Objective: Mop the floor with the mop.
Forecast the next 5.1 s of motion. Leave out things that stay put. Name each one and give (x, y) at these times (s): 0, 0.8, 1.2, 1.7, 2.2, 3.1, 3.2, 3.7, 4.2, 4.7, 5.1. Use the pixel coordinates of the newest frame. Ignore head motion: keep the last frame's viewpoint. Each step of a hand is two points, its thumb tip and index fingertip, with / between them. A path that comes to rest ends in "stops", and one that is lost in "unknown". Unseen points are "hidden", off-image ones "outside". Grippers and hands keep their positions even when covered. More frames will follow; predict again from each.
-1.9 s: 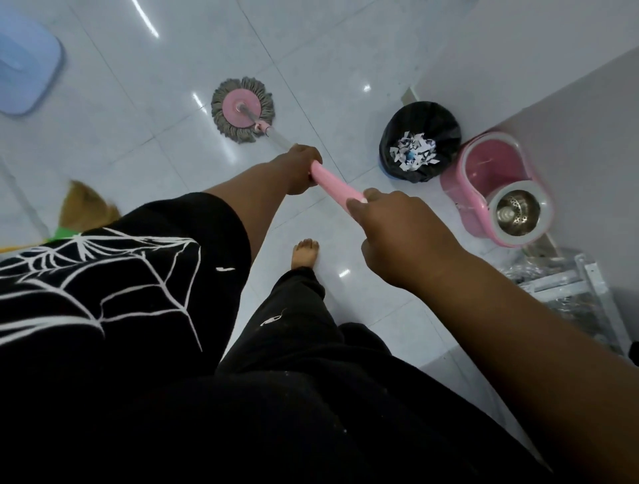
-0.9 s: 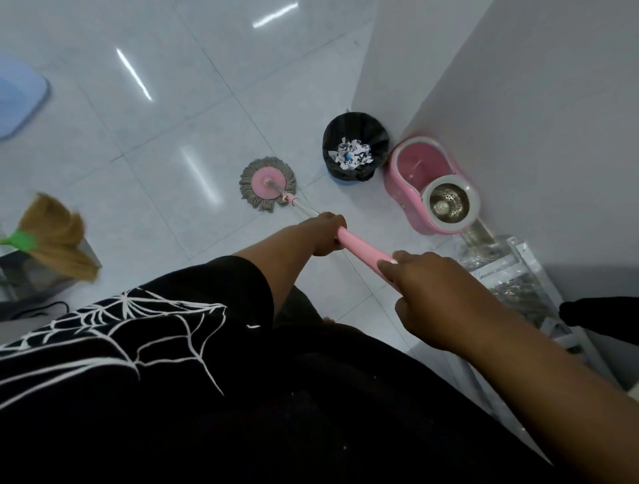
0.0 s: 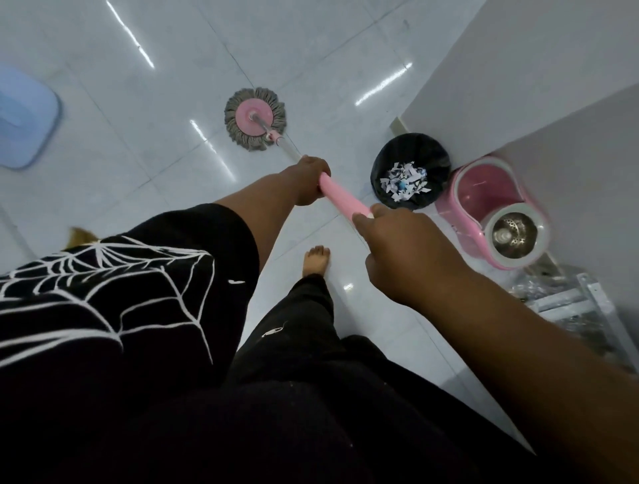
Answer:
pink spin mop: (294, 153) (362, 377) (355, 353) (320, 171) (301, 175) (273, 299) (283, 260) (323, 105) (264, 222) (209, 302) (248, 208)
left hand: (325, 194)/(326, 175) (381, 384)/(385, 361) (375, 364)/(380, 345) (338, 213)/(348, 198) (317, 221)/(328, 203) (294, 329)/(307, 313) (300, 293)/(314, 281) (327, 158)/(340, 149) (275, 258)/(288, 249) (235, 329)/(248, 319) (259, 248)/(272, 243)
right hand: (363, 242)/(358, 218) outside outside (358, 286)/(355, 263) (317, 299)/(319, 276) outside/(266, 427) (265, 436)/(279, 378) (305, 221)/(320, 182) (217, 382)/(235, 328) outside/(150, 439) (163, 354)/(197, 305)

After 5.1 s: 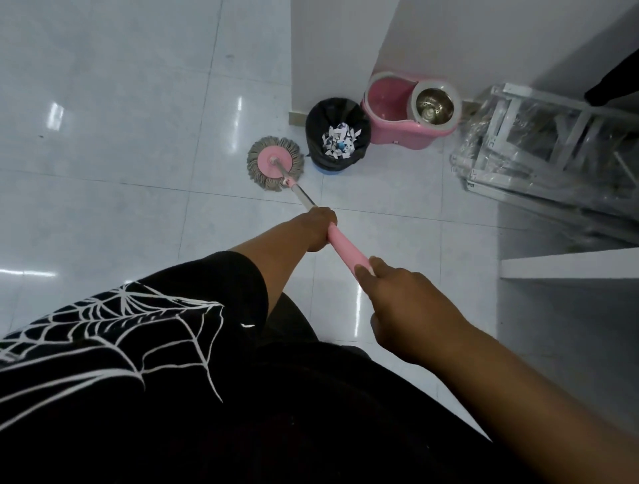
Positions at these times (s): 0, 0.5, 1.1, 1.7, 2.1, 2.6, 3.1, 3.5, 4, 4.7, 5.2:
pink spin mop: (308, 202) (247, 57) (214, 124) (266, 302) (255, 240) (235, 160) (227, 284) (278, 383) (334, 269) (343, 239) (311, 340)
left hand: (327, 237)/(330, 227) (273, 111)/(280, 100) (241, 170)/(250, 161) (293, 328)/(299, 319) (275, 273)/(287, 267) (250, 208)/(264, 204) (247, 313)/(258, 309) (290, 399)/(297, 397) (328, 294)/(342, 293) (332, 268)/(345, 268) (306, 362)/(320, 359)
right hand: (377, 311)/(359, 267) (273, 111)/(270, 86) (239, 203)/(232, 174) outside/(281, 439) (256, 386)/(260, 344) (195, 255)/(215, 219) (177, 456)/(199, 402) outside (294, 400)/(309, 363) (305, 353)/(323, 317) outside

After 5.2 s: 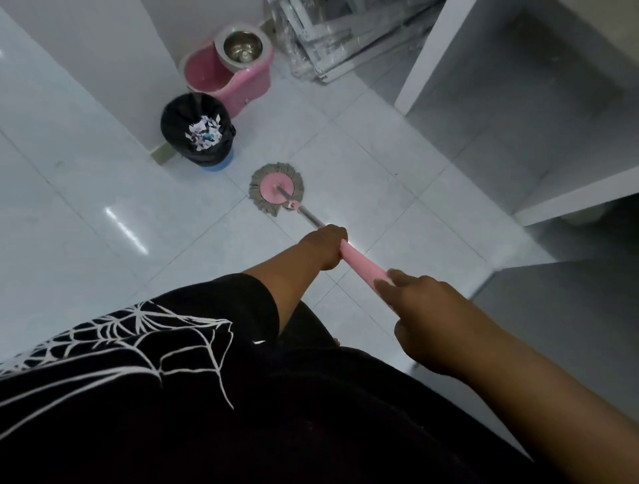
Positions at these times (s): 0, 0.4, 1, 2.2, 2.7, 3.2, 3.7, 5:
pink spin mop: (316, 221) (313, 214) (259, 104) (270, 195) (264, 65) (258, 93) (245, 189) (256, 65)
left hand: (335, 253)/(341, 244) (330, 246)/(337, 236) (277, 149)/(285, 140) (295, 239)/(301, 232) (277, 120)/(288, 114) (273, 146)/(284, 140) (271, 241)/(275, 236) (267, 123)/(277, 123)
right hand: (402, 314)/(378, 288) (382, 312)/(371, 278) (292, 158)/(289, 146) (300, 297)/(293, 270) (269, 107)/(273, 96) (264, 146)/(262, 136) (228, 293)/(228, 271) (226, 109)/(235, 94)

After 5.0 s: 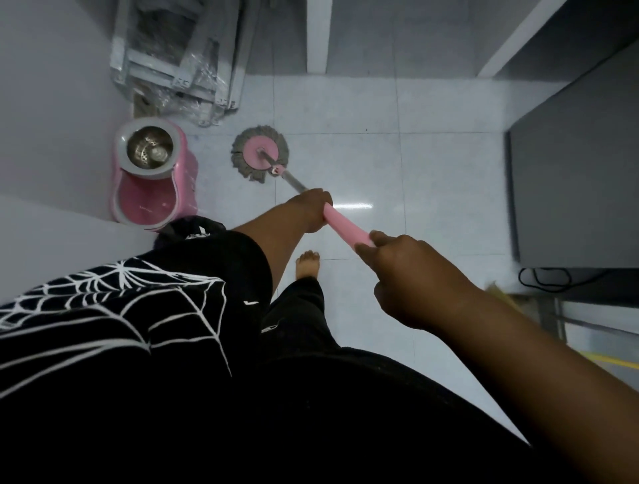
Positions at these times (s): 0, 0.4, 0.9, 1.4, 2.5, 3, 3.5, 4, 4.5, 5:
pink spin mop: (299, 187) (353, 338) (330, 329) (279, 138) (350, 337) (367, 265) (367, 108) (368, 193) (372, 299) (415, 178)
left hand: (325, 217)/(327, 208) (372, 345)/(371, 344) (348, 334)/(346, 338) (309, 177)/(317, 171) (364, 366)/(380, 339) (376, 303)/(390, 289) (363, 161)/(375, 144) (369, 242)/(383, 221) (377, 346)/(378, 329) (416, 233)/(417, 222)
right hand: (383, 271)/(360, 246) outside/(430, 461) outside/(392, 453) (328, 209)/(317, 178) outside (420, 428)/(408, 389) (388, 180)/(384, 172) (392, 308)/(387, 292) outside/(389, 442) (466, 287)/(457, 266)

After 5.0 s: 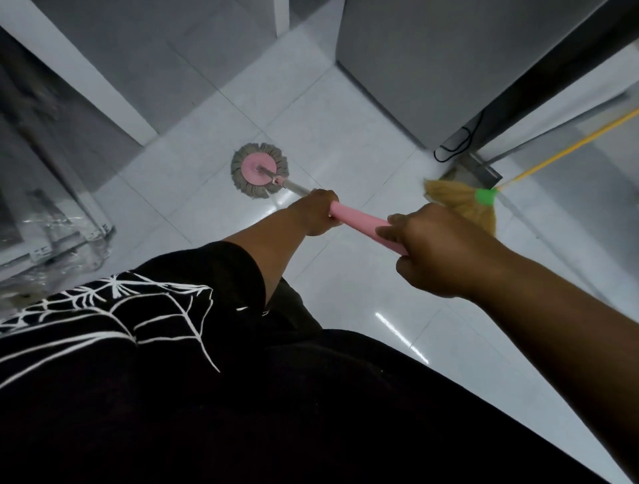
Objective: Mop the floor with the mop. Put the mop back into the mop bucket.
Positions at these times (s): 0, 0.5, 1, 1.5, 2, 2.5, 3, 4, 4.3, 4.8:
pink spin mop: (302, 192) (232, 100) (257, 144) (280, 180) (212, 35) outside outside outside outside outside
left hand: (340, 220)/(333, 210) (270, 145)/(267, 135) (297, 187)/(291, 177) (309, 199)/(306, 207) (256, 70)/(245, 72) (212, 11)/(204, 9) outside outside outside outside
right hand: (404, 254)/(386, 240) (294, 140)/(290, 137) (337, 189)/(318, 173) (373, 190)/(332, 194) outside outside outside outside outside unknown

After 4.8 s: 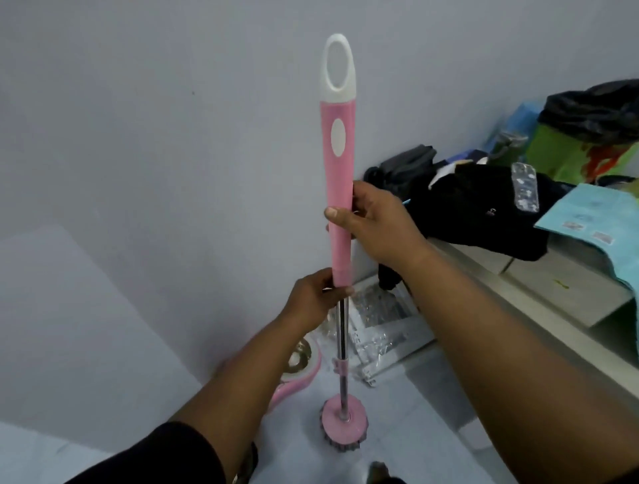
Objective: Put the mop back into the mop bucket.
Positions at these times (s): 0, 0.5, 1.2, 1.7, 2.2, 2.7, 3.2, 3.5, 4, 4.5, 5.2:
pink spin mop: (342, 294) (304, 200) (255, 212) (220, 224) (186, 239) (185, 244) (196, 234) (213, 237) hidden hidden hidden
left hand: (353, 288)/(350, 276) (307, 190)/(298, 183) (258, 205)/(253, 205) (223, 220)/(219, 219) (187, 234)/(187, 231) (188, 244)/(184, 242) (181, 268)/(149, 275) (184, 349)/(129, 371) outside unknown
right hand: (327, 207)/(329, 196) (275, 96)/(273, 95) (225, 168)/(227, 165) (188, 195)/(191, 189) (150, 218)/(152, 216) (153, 226)/(150, 218) (179, 233)/(173, 221) (192, 302)/(166, 280) outside unknown

